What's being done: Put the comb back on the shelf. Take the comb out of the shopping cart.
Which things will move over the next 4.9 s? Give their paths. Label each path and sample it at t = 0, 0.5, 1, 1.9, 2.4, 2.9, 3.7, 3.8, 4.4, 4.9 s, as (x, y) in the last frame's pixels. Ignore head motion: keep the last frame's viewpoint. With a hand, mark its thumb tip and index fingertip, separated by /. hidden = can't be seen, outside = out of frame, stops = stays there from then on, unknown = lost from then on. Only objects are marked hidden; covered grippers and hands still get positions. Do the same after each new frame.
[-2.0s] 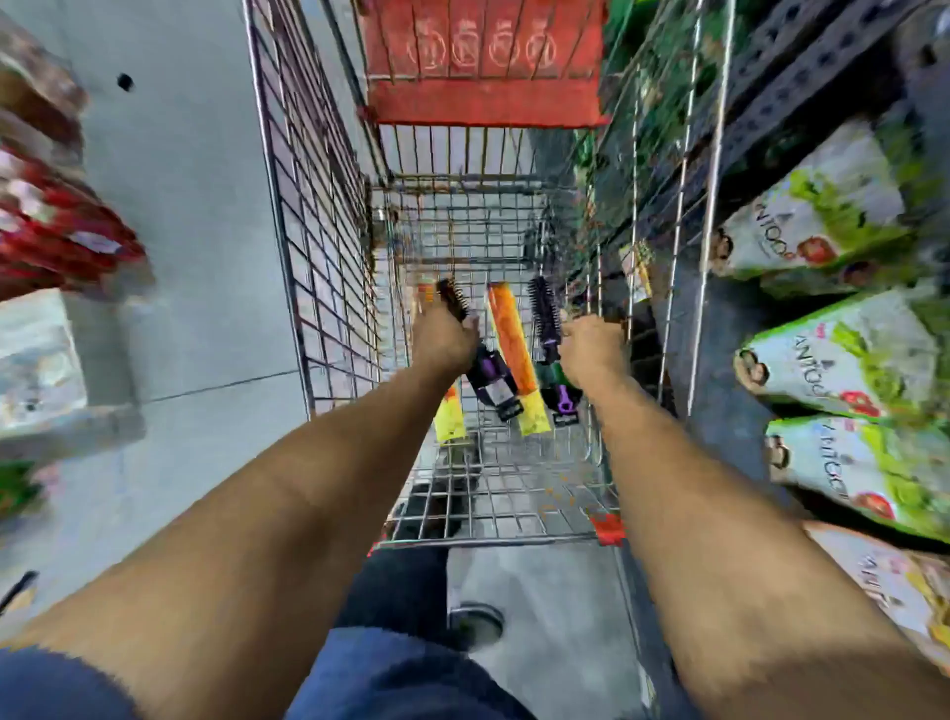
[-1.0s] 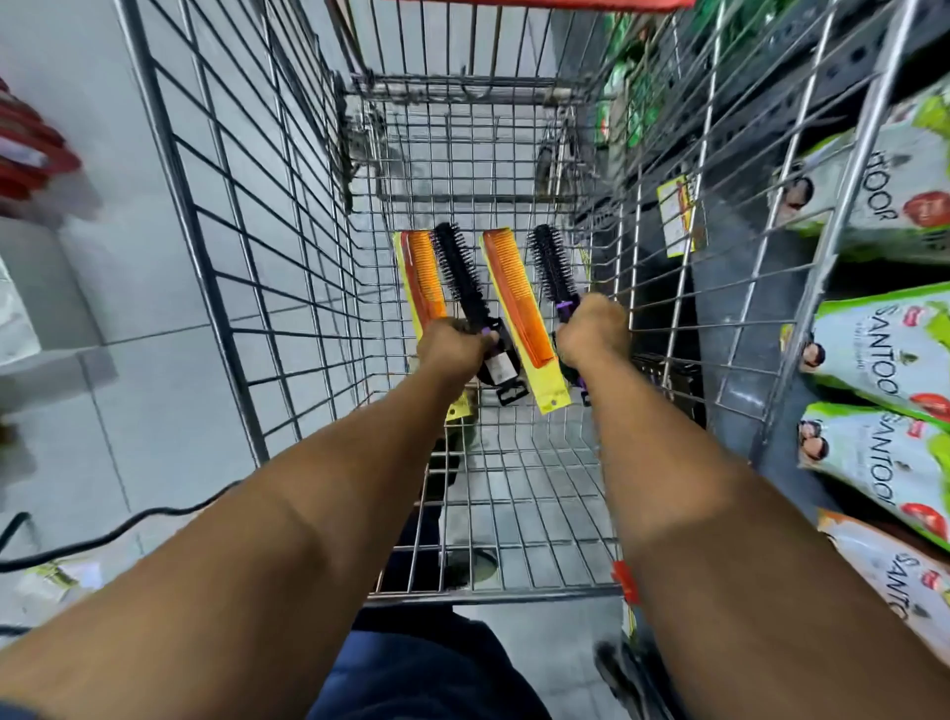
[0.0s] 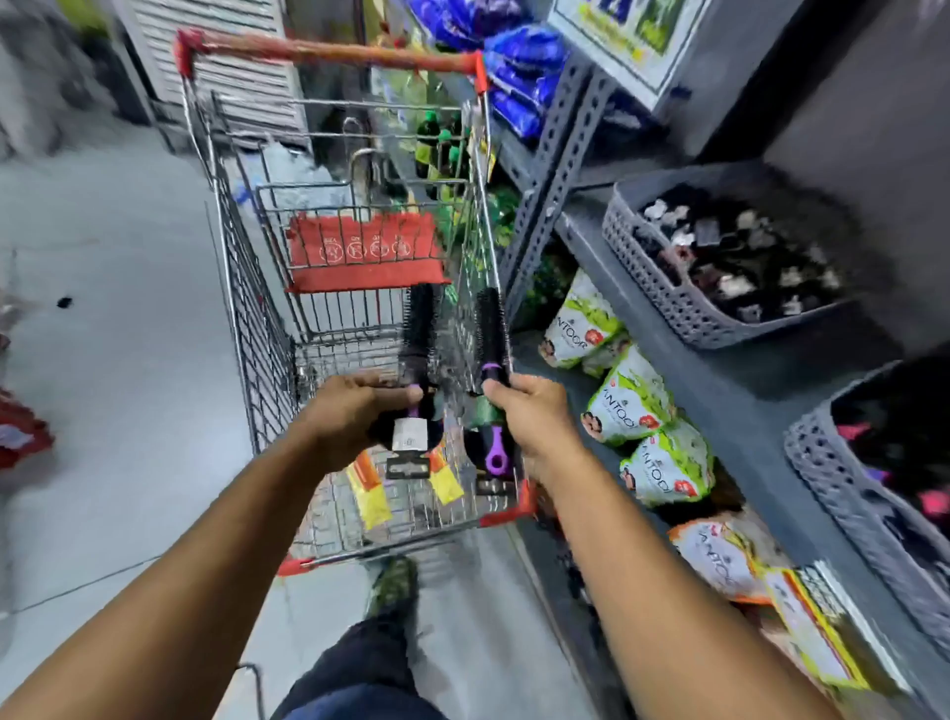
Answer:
black round hairbrush with white tag: (414, 380) (682, 425) outside hidden hidden outside outside stops
black round hairbrush with purple handle: (493, 386) (773, 479) outside hidden hidden outside stops
left hand: (422, 398)/(421, 399) (686, 459)/(648, 447) outside unknown
right hand: (477, 387)/(478, 394) (785, 495)/(787, 515) outside unknown

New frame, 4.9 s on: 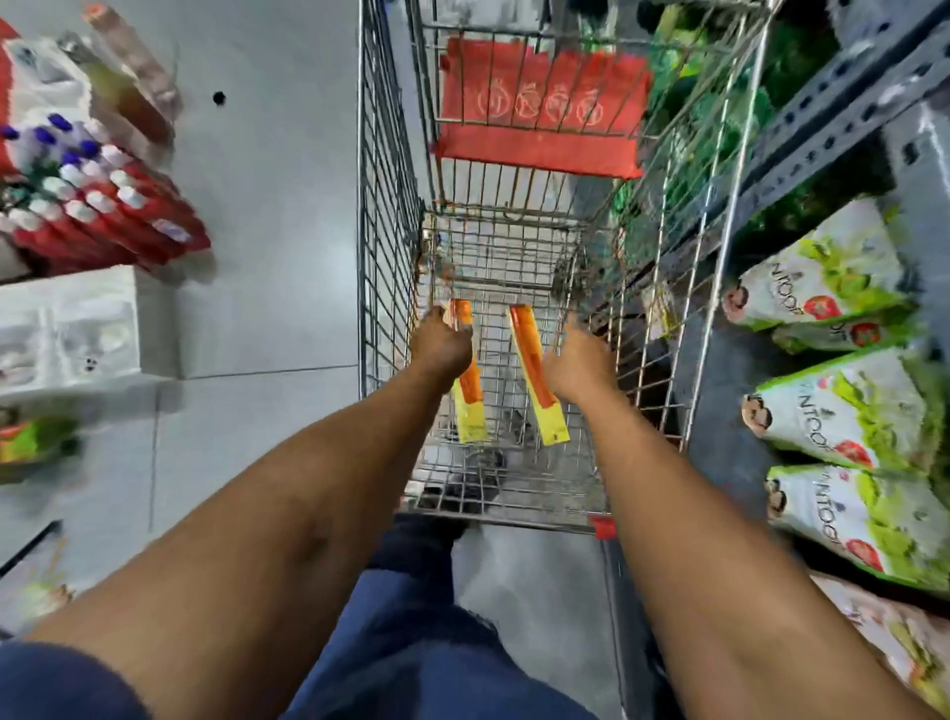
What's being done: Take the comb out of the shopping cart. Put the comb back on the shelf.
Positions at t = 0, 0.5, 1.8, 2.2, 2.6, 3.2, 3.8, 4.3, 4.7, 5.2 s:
orange comb on yellow card: (468, 377) (463, 375) (467, 375) (483, 357) (492, 351) (716, 390) outside outside outside outside
orange comb on yellow card: (536, 373) (535, 377) (531, 371) (555, 367) (574, 350) (862, 445) outside outside outside outside
left hand: (469, 328)/(439, 313) (469, 378)/(442, 376) (479, 376)/(459, 373) (495, 362)/(481, 358) (500, 359)/(492, 359) (819, 498)/(813, 498) outside unknown
right hand: (546, 357)/(562, 347) (548, 387)/(559, 377) (545, 372)/(547, 372) (556, 358)/(563, 360) (584, 354)/(590, 351) outside unknown

